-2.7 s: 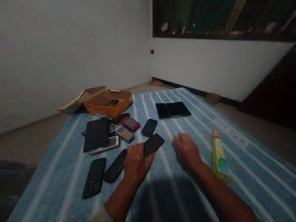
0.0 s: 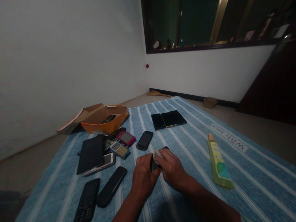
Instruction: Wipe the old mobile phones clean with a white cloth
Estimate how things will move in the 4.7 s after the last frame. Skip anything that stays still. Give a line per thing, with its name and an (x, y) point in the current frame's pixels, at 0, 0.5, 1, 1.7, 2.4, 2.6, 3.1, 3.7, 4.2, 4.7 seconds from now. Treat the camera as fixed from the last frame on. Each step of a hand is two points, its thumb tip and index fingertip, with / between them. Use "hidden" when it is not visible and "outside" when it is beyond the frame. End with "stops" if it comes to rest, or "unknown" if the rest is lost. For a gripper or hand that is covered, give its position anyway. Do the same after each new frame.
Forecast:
crumpled white cloth: (157, 157) (169, 146) (156, 160) (167, 148) (169, 147) (159, 153) (167, 146) (168, 146) (164, 149) (159, 152)
right hand: (160, 161)/(153, 160) (171, 150)/(165, 149) (160, 162)/(156, 163) (170, 153)/(164, 152) (170, 153)/(164, 151) (160, 161)/(155, 158) (168, 153)/(162, 150) (169, 151)/(163, 149) (164, 155)/(159, 152) (161, 160)/(156, 157)

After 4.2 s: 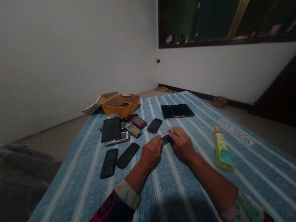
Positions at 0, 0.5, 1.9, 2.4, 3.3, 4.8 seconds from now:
crumpled white cloth: (171, 131) (167, 133) (171, 131) (158, 141) (170, 131) (172, 131)
left hand: (161, 141)/(163, 137) (161, 141)/(163, 137) (160, 142)/(160, 137) (157, 145)/(160, 146) (158, 144)/(159, 144) (158, 143)/(160, 142)
right hand: (171, 136)/(166, 134) (167, 139)/(163, 137) (172, 136)/(167, 134) (159, 147)/(155, 144) (171, 136)/(166, 135) (175, 135)/(168, 132)

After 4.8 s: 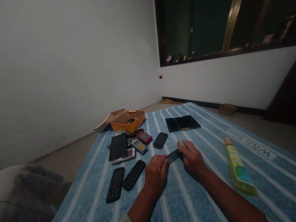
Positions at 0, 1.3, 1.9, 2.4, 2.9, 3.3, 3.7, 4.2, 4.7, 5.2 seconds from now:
black touchscreen smartphone: (173, 157) (174, 157) (174, 156) (174, 155) (174, 154) (175, 153) (169, 153) (162, 155) (160, 155) (163, 152)
crumpled white cloth: (180, 145) (184, 147) (184, 147) (184, 146) (184, 145) (185, 140) (176, 142) (161, 140) (158, 142) (164, 139)
left hand: (166, 159)/(168, 157) (164, 159)/(168, 161) (164, 159)/(168, 159) (163, 159)/(167, 159) (163, 157)/(167, 159) (165, 157)/(169, 156) (159, 157)/(163, 156) (157, 159)/(162, 155) (158, 154)/(162, 149) (159, 153)/(162, 148)
right hand: (183, 149)/(176, 147) (186, 151)/(179, 146) (185, 148)/(180, 145) (186, 149)/(180, 145) (185, 148)/(180, 144) (189, 147)/(181, 141) (182, 150)/(171, 143) (164, 147)/(157, 142) (161, 152)/(154, 146) (168, 145)/(161, 141)

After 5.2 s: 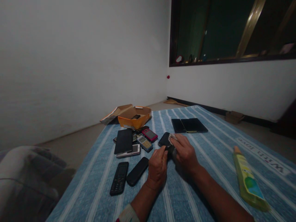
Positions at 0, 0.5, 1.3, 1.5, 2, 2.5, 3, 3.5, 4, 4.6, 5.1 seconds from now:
black touchscreen smartphone: (170, 151) (167, 155) (168, 151) (168, 151) (168, 150) (168, 150) (169, 150) (169, 149) (171, 152) (175, 166) (175, 164)
crumpled white cloth: (172, 138) (166, 142) (170, 139) (170, 139) (171, 138) (170, 138) (173, 138) (175, 143) (178, 139) (180, 142) (186, 150)
left hand: (166, 152)/(168, 147) (165, 151)/(168, 151) (165, 151)/(167, 147) (164, 151)/(167, 146) (164, 150)/(166, 146) (164, 150)/(166, 146) (164, 150)/(166, 145) (163, 151)/(165, 146) (165, 150)/(168, 151) (167, 152)/(168, 160) (166, 155)/(168, 162)
right hand: (175, 145)/(169, 140) (167, 152)/(161, 147) (173, 148)/(166, 142) (174, 148)/(166, 142) (175, 147)/(167, 142) (174, 147)/(166, 142) (179, 144)/(170, 139) (174, 144)/(171, 140) (177, 142)/(176, 135) (180, 143)/(179, 137) (185, 149)/(184, 143)

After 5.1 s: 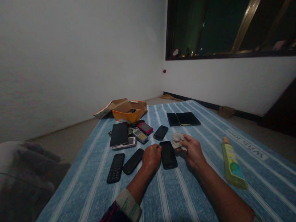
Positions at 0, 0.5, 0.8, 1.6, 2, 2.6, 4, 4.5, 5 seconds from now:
crumpled white cloth: (179, 141) (173, 147) (170, 154) (160, 150) (161, 151) (154, 143) (153, 141) (153, 141) (159, 144)
yellow-green spray bottle: (233, 165) (233, 165) (233, 165) (233, 162) (207, 165) (178, 175) (177, 174) (199, 165) (244, 170)
left hand: (160, 147)/(162, 153) (174, 151)/(172, 142) (172, 152)/(173, 150) (161, 149)/(158, 138) (160, 149)/(160, 142) (154, 143)/(152, 136) (151, 143)/(154, 136) (153, 143)/(154, 137) (158, 147)/(160, 140)
right hand: (178, 141)/(177, 135) (173, 147)/(173, 138) (168, 153)/(168, 144) (218, 143)/(221, 134) (194, 141)/(196, 124) (166, 151)/(163, 131) (163, 150)/(159, 133) (186, 138)/(187, 124) (226, 141)/(227, 140)

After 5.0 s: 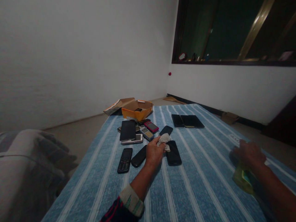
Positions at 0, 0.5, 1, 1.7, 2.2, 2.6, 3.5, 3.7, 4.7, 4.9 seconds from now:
crumpled white cloth: (165, 141) (170, 147) (170, 148) (171, 146) (171, 146) (173, 147) (172, 144) (171, 143) (174, 143) (168, 145)
left hand: (165, 144)/(166, 137) (170, 149)/(171, 142) (170, 147)/(170, 141) (171, 147)/(172, 139) (172, 148)/(173, 144) (173, 150)/(175, 155) (180, 165)/(171, 146) (178, 163)/(170, 144) (170, 166)/(161, 144) (170, 164)/(160, 144)
right hand: (228, 143)/(230, 143) (171, 143)/(169, 145) (171, 147)/(172, 147) (172, 147)/(172, 141) (173, 148)/(173, 145) (175, 149)/(174, 145) (175, 147)/(172, 150) (173, 150)/(170, 153) (176, 147)/(172, 149) (168, 150)/(166, 153)

